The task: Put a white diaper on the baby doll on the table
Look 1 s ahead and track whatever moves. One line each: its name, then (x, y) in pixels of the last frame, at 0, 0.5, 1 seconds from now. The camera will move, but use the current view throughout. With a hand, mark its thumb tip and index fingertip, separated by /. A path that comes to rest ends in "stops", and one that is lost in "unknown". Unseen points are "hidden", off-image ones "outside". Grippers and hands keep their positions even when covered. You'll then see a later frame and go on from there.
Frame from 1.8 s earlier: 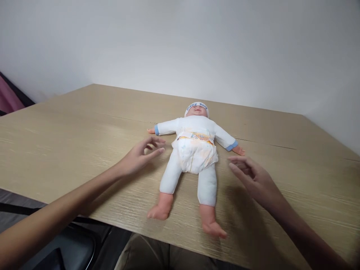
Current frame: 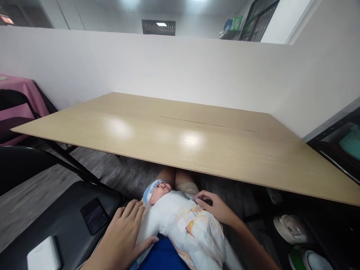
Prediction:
baby doll in white outfit: (172, 214) (174, 207) (176, 203)
left hand: (158, 233)/(150, 211) (198, 225)/(197, 217) (185, 219)/(183, 220)
right hand: (196, 199)/(193, 200) (198, 206)/(195, 207) (202, 194)/(201, 195)

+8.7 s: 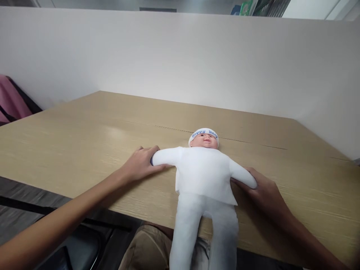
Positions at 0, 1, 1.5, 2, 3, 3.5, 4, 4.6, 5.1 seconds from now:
baby doll in white outfit: (205, 180) (202, 137) stops
white diaper with orange print: (198, 249) (198, 249) (198, 249) outside outside outside outside (192, 254) (191, 248)
left hand: (169, 164)/(159, 157) (171, 132)/(168, 126) (169, 132)/(168, 123) (185, 268)/outside unknown
right hand: (236, 176)/(237, 172) (226, 141)/(225, 133) (228, 146)/(238, 129) (220, 264)/(216, 253) outside outside (184, 257)/(189, 219) (185, 245)/(185, 215) (186, 244)/(185, 214)

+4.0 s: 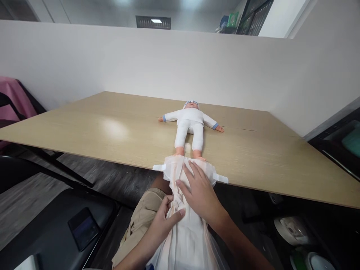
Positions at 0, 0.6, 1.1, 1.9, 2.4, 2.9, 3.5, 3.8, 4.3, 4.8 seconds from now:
baby doll in white outfit: (190, 120) (190, 120) (190, 120) (199, 112) (200, 107) (194, 114) (189, 118) stops
white diaper with orange print: (187, 206) (184, 185) (183, 182) (189, 170) (187, 156) (186, 144) (186, 142) (186, 142) (186, 142) (189, 134)
left hand: (185, 208)/(179, 202) (160, 171)/(162, 165) (179, 152)/(202, 154) (205, 117)/(208, 110) (202, 105)/(203, 100) (201, 113)/(202, 107) (170, 142)/(176, 140) (162, 143)/(175, 144) (173, 147)/(177, 143) (178, 128)/(179, 130)
right hand: (178, 181)/(182, 166) (179, 181)/(180, 166) (180, 181)/(179, 164) (182, 155)/(181, 144) unknown

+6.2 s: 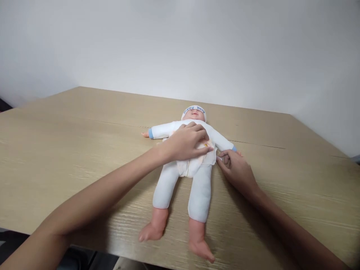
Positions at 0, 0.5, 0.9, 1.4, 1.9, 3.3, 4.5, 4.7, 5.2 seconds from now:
left hand: (212, 146)/(208, 141) (210, 150)/(208, 143) (213, 157)/(208, 142) (210, 156)/(207, 142) (180, 139)/(186, 135) (178, 130)/(174, 130) (181, 183)/(174, 181) (185, 173)/(175, 170) (184, 172)/(178, 171)
right hand: (217, 157)/(220, 158) (215, 158)/(222, 162) (225, 150)/(231, 159) (204, 144)/(206, 144) (209, 157)/(202, 141) (181, 133)/(176, 126) (198, 183)/(197, 183) (194, 175)/(199, 180) (191, 181)/(192, 177)

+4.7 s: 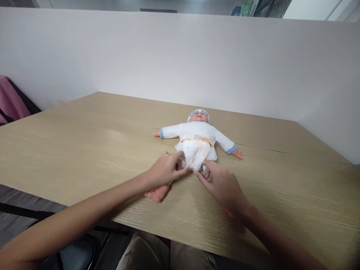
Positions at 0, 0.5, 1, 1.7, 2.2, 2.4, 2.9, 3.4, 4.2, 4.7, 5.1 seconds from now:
baby doll in white outfit: (197, 135) (197, 135) (197, 135) (197, 135) (197, 135) (197, 135) (197, 135) (197, 135) (197, 135) (197, 136) (220, 193)
white diaper with orange print: (196, 153) (196, 153) (195, 154) (195, 155) (194, 155) (194, 154) (195, 155) (195, 155) (197, 155) (197, 156) (263, 244)
left hand: (192, 167)/(183, 165) (191, 165)/(186, 166) (189, 163)/(183, 162) (190, 162)/(186, 158) (188, 155)/(188, 157) (189, 156)/(187, 158) (192, 158)/(186, 165) (187, 153)/(188, 156) (179, 134)/(176, 126) (178, 135)/(173, 131) (179, 205)/(162, 188)
right hand: (199, 170)/(204, 174) (197, 174)/(198, 171) (198, 169)/(203, 165) (200, 168)/(203, 168) (202, 164)/(204, 168) (202, 163)/(205, 169) (199, 163)/(204, 171) (202, 164)/(203, 165) (216, 140)/(218, 130) (215, 139)/(214, 136) (236, 179)/(228, 162)

